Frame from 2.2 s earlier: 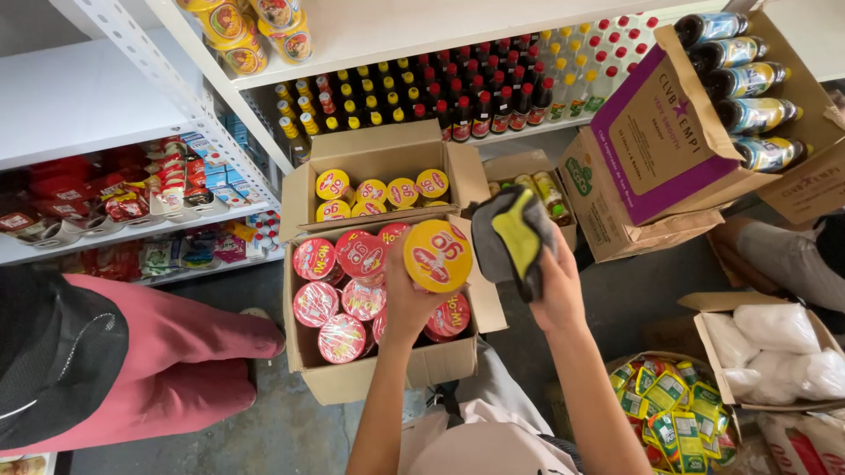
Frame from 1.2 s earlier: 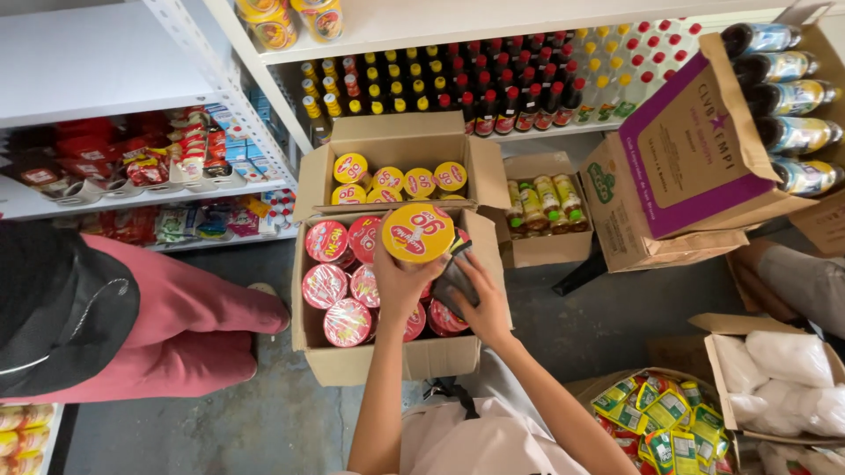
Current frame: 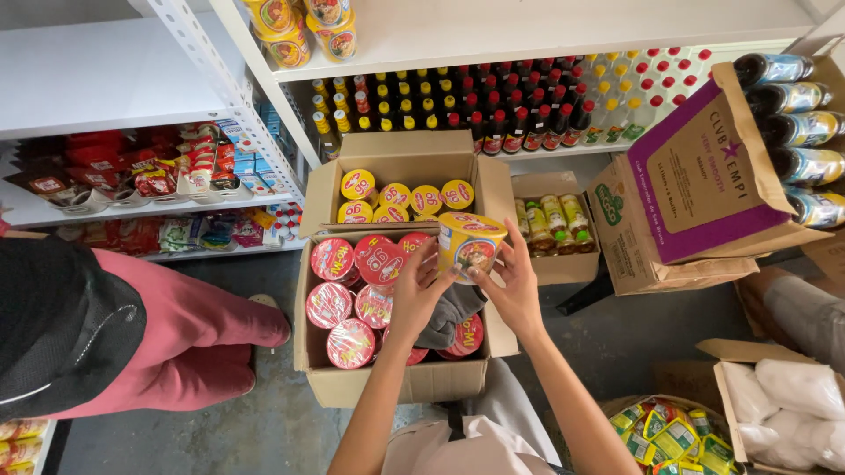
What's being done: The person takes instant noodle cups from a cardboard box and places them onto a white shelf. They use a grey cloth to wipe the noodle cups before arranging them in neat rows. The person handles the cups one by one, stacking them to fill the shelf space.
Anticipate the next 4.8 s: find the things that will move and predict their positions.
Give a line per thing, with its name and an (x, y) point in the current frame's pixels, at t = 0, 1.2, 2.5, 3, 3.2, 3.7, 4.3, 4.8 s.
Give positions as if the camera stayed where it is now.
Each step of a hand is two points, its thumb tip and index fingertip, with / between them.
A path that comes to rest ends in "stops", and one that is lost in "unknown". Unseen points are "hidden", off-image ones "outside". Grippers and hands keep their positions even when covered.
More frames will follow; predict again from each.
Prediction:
yellow seafood noodle cup: (469, 247) outside outside outside outside outside hidden hidden
left hand: (454, 269)/(439, 240) outside outside outside outside outside outside (423, 55)/(421, 58)
right hand: (472, 272)/(508, 219) outside outside outside outside outside outside (442, 61)/(433, 52)

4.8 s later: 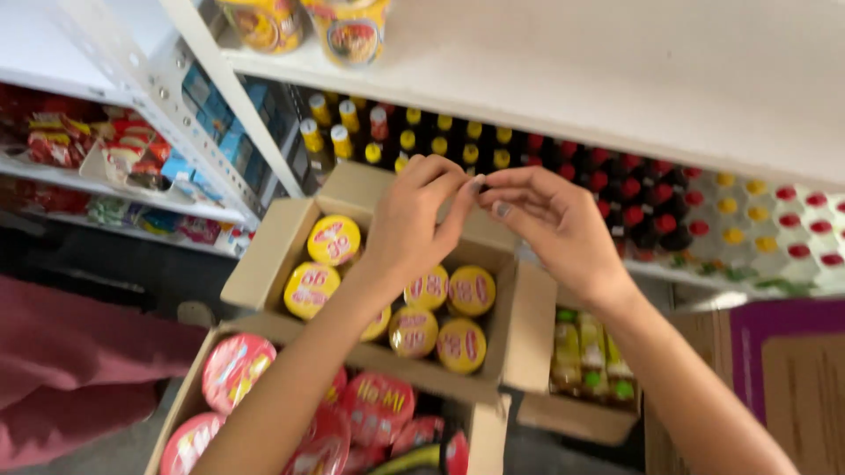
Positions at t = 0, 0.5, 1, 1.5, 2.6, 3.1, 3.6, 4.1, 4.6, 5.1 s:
grey and yellow cloth: hidden outside outside (569, 409) (498, 329) outside outside outside outside outside
small yellow noodle cup: (389, 281) (389, 281) (389, 281) (389, 281) (402, 259) (492, 406) outside outside outside outside
left hand: (470, 186)/(466, 187) (389, 438)/(392, 417) outside/(381, 462) (401, 336)/(391, 301) (410, 282)/(385, 234) (507, 450)/(500, 370) outside outside outside outside
right hand: (499, 208)/(490, 182) outside/(436, 455) outside (581, 410)/(591, 392) (505, 337)/(503, 326) outside/(570, 447) outside outside outside outside

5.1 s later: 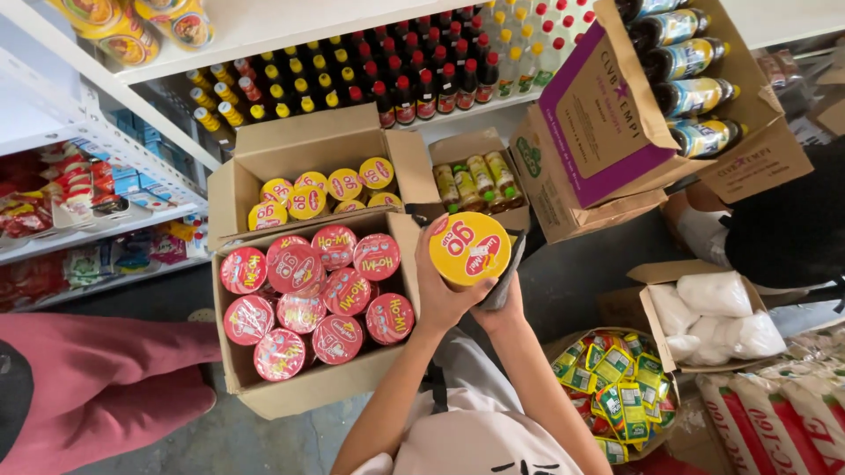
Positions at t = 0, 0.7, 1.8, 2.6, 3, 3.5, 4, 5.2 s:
grey and yellow cloth: (502, 280) (467, 236) (391, 268) (362, 296) (347, 293) stops
small yellow noodle cup: (469, 252) (435, 250) (389, 258) (344, 291) (394, 263) (430, 260) (427, 270) (409, 230)
left hand: (494, 278)/(445, 222) (470, 283)/(412, 213) (398, 272)/(361, 229) (330, 286)/(325, 277) (354, 286)/(371, 264) (415, 286)/(386, 257) (426, 301)/(413, 271) (403, 254)/(399, 233)
right hand: (505, 255)/(479, 242) (488, 207)/(483, 189) (417, 297)/(394, 269) (387, 288)/(381, 259) (398, 289)/(418, 240) (436, 280)/(440, 251) (433, 290)/(436, 258) (428, 246)/(428, 194)

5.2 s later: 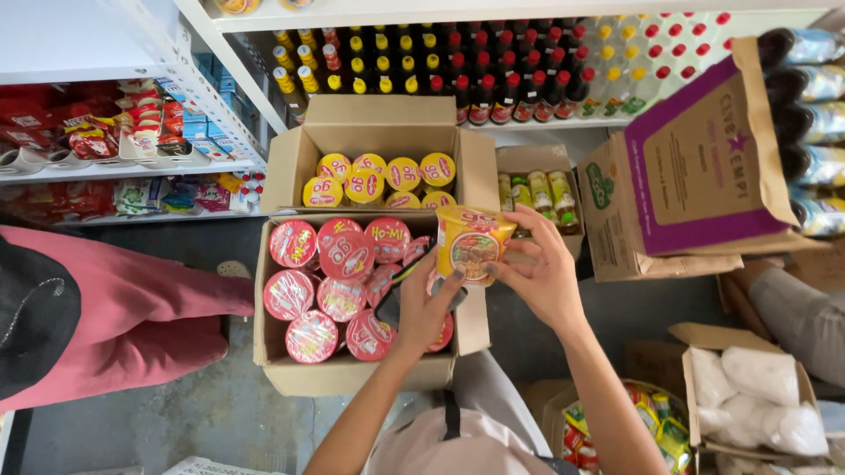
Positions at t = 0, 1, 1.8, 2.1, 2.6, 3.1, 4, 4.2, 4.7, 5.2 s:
small yellow noodle cup: (473, 245) outside outside outside outside outside outside outside outside outside
left hand: (462, 270)/(458, 244) outside outside outside outside outside outside outside outside (418, 28)/(419, 9)
right hand: (489, 268)/(504, 212) outside outside outside outside outside outside outside outside (457, 52)/(459, 12)

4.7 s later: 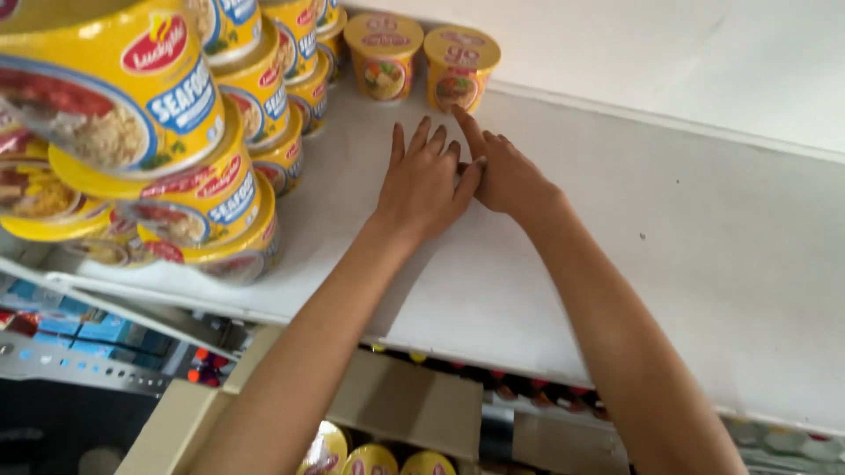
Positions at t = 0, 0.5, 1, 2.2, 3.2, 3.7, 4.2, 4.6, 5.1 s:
left hand: (473, 166)/(454, 159) outside/(447, 452) outside outside outside outside unknown
right hand: (466, 168)/(462, 102) outside/(525, 471) outside outside outside outside outside outside outside

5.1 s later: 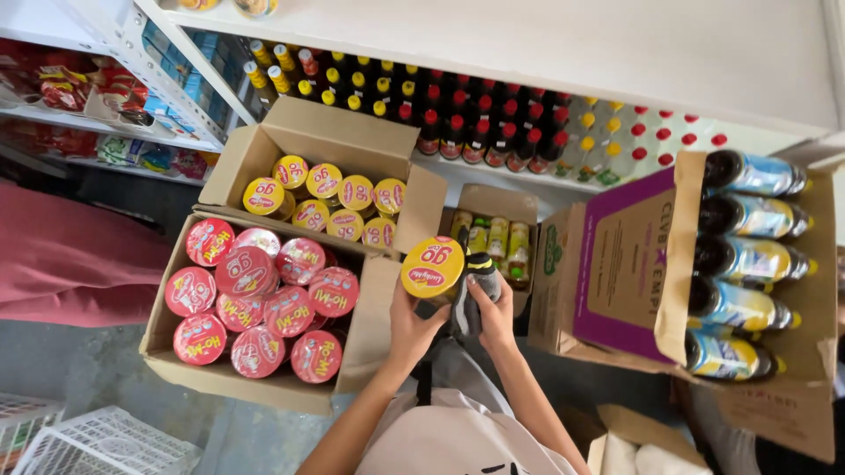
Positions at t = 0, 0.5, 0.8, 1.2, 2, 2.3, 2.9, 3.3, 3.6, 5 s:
grey and yellow cloth: (474, 290) (492, 243) (505, 244) (501, 265) (463, 261) (447, 247) (424, 263) (407, 247) (385, 218) (343, 227)
small yellow noodle cup: (433, 272) (450, 235) (463, 236) (467, 252) (405, 250) (414, 260) (397, 251) (363, 257) (348, 254) (360, 268)
left hand: (454, 306)/(425, 267) (470, 262)/(432, 226) (488, 262)/(450, 229) (483, 276)/(452, 243) (425, 269)/(377, 241) (430, 290)/(389, 249) (416, 283)/(371, 233) (394, 272)/(345, 255) (374, 265)/(331, 260) (387, 283)/(325, 269)
right hand: (470, 280)/(472, 272) (486, 234)/(484, 227) (498, 233)/(493, 225) (496, 248)/(475, 249) (468, 243)/(464, 244) (455, 238)/(449, 238) (453, 291)/(417, 264) (425, 253)/(398, 225) (386, 221)/(372, 191) (369, 295)/(378, 235)

